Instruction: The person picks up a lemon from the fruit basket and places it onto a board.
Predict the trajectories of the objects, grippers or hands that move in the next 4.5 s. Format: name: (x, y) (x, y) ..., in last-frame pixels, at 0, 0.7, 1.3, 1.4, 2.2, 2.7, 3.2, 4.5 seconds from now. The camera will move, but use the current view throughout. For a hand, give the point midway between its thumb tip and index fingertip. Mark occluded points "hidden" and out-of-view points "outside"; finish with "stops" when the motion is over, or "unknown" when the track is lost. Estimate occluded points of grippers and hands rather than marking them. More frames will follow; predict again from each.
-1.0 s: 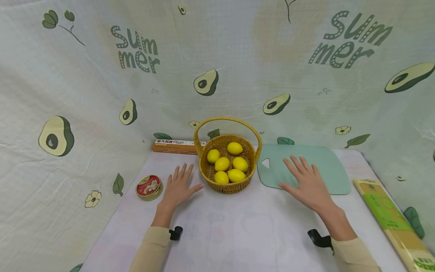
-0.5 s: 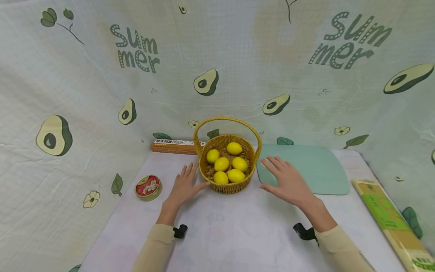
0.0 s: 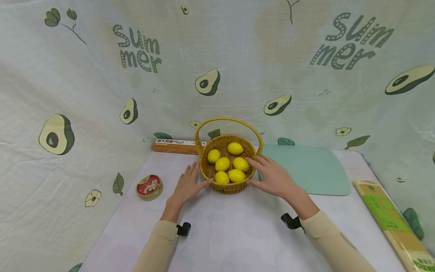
yellow lemon: (237, 176) (237, 176) (234, 175) (233, 176) (236, 171) (252, 173) (271, 179) (278, 156)
right hand: (249, 172) (237, 174) (231, 175) (232, 176) (236, 172) (252, 177) (273, 179) (282, 155)

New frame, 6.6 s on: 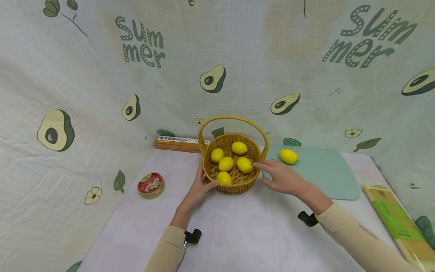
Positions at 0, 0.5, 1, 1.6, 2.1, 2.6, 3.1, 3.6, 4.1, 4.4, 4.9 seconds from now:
yellow lemon: (245, 165) (245, 165) (241, 164) (240, 164) (241, 163) (248, 165) (262, 169) (284, 174) (300, 176) (305, 173) (311, 165)
right hand: (258, 175) (240, 169) (240, 165) (241, 164) (243, 163) (248, 166) (262, 172) (286, 176) (303, 176) (309, 173) (315, 166)

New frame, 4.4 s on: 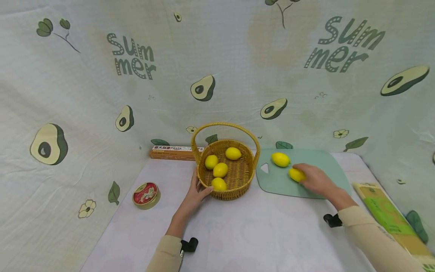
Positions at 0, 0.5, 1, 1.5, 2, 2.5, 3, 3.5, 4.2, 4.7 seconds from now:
yellow lemon: (296, 175) (302, 167) (299, 161) (299, 159) (301, 155) stops
right hand: (301, 175) (306, 167) (305, 161) (305, 161) (298, 163) (282, 173) (261, 186) (237, 183) (219, 182) (216, 185)

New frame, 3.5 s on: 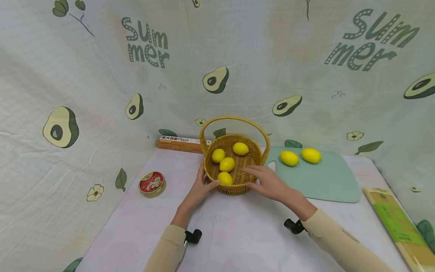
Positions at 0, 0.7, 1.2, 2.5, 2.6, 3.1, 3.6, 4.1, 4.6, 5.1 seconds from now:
yellow lemon: (225, 178) (224, 179) (224, 177) (233, 174) (236, 173) (251, 173) (275, 175) (286, 175) (288, 171) (287, 169)
right hand: (245, 179) (226, 177) (223, 179) (234, 175) (236, 174) (250, 175) (275, 177) (290, 174) (293, 170) (294, 169)

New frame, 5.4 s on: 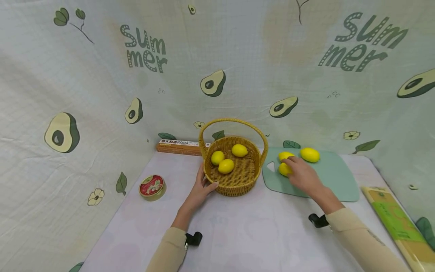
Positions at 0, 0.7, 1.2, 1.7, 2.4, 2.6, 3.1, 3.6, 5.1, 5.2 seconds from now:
yellow lemon: (226, 166) (226, 166) (226, 166) (225, 167) (225, 171) (225, 171) (230, 171) (242, 168) (295, 163) (298, 163)
right hand: (290, 169) (249, 172) (234, 168) (228, 166) (228, 170) (228, 170) (232, 171) (244, 169) (298, 164) (302, 164)

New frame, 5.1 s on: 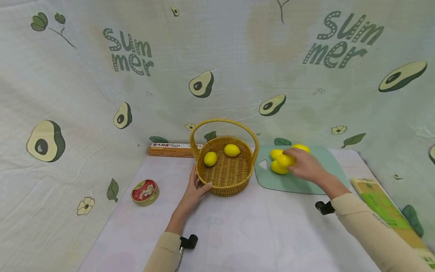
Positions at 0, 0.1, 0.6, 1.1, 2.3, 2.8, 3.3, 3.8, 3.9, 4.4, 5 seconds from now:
yellow lemon: (285, 160) (289, 160) (297, 162) (298, 165) stops
yellow lemon: (232, 150) (232, 150) (232, 150) (232, 150) (232, 150) (232, 150) (232, 150) (228, 150) (228, 150) (227, 152) (227, 160)
right hand: (289, 161) (293, 160) (302, 163) (302, 165) (282, 171) (253, 175) (233, 166) (228, 157) (228, 156) (228, 151) (227, 161)

